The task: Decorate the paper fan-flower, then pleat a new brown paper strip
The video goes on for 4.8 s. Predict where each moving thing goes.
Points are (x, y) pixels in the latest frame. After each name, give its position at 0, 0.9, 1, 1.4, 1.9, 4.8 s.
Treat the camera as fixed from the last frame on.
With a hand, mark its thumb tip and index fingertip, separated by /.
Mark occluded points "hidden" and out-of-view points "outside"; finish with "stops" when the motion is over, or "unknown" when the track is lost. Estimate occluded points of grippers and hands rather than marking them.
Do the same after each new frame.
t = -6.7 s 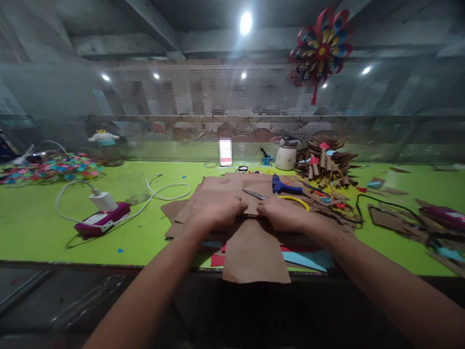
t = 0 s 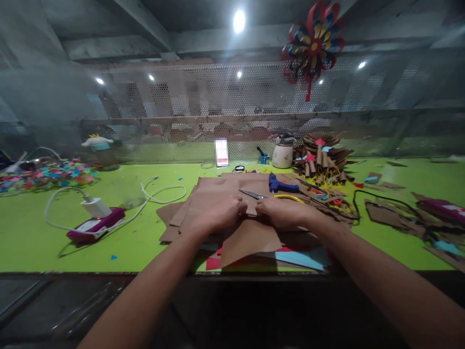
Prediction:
brown paper sheet: (250, 239) (243, 254) (248, 253) (248, 248) (249, 246) (260, 233)
left hand: (244, 213)/(240, 219) (240, 206)/(241, 213) (242, 206)/(244, 214) (245, 207)/(251, 210) (247, 205)/(248, 207) (240, 194)/(229, 207)
right hand: (269, 221)/(264, 221) (254, 211)/(245, 211) (254, 209)/(242, 208) (250, 209)/(243, 203) (252, 206)/(255, 209) (265, 187)/(272, 196)

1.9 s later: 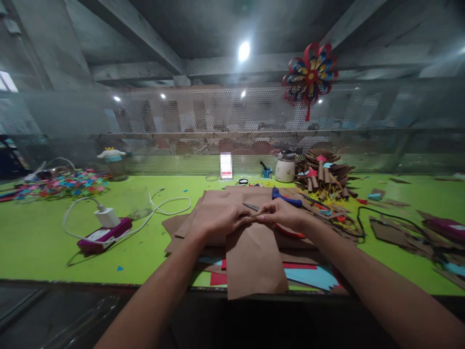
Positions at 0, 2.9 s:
brown paper sheet: (254, 261) (265, 247)
left hand: (252, 219)/(253, 221) (246, 208)/(235, 220)
right hand: (257, 219)/(259, 223) (269, 201)/(276, 210)

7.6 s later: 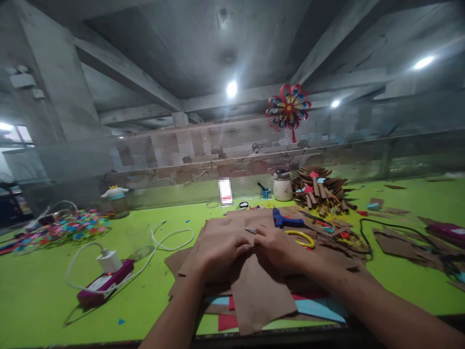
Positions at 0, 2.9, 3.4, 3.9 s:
brown paper sheet: (260, 294) (272, 274) (271, 283) (251, 286)
right hand: (260, 246)/(256, 247) (268, 232)/(273, 239) (271, 255)/(256, 245) (259, 256)/(261, 261)

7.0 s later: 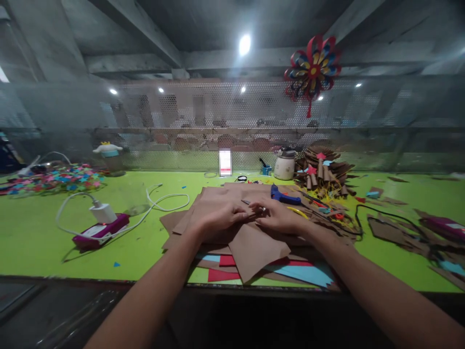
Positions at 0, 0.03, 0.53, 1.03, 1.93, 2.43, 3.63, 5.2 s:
brown paper sheet: (254, 249) (254, 249) (263, 243) (268, 239) (262, 237) (261, 238) (254, 243) (246, 242)
left hand: (252, 216)/(257, 223) (252, 215)/(258, 221) (256, 209)/(258, 215) (254, 214)/(252, 217) (248, 211)/(250, 213) unknown
right hand: (259, 220)/(249, 210) (258, 219)/(249, 209) (256, 205)/(264, 213) (257, 204)/(263, 208) (262, 202)/(265, 209) (261, 204)/(262, 211) (259, 211)/(266, 218) (261, 216)/(259, 213)

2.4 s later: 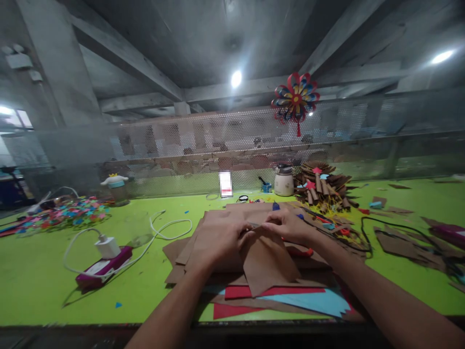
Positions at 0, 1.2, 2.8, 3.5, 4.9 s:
brown paper sheet: (267, 264) (261, 269) (252, 269) (255, 274) (259, 275)
right hand: (264, 226)/(266, 233) (263, 233)/(270, 241) (264, 239)/(262, 236) (262, 250)/(260, 250) unknown

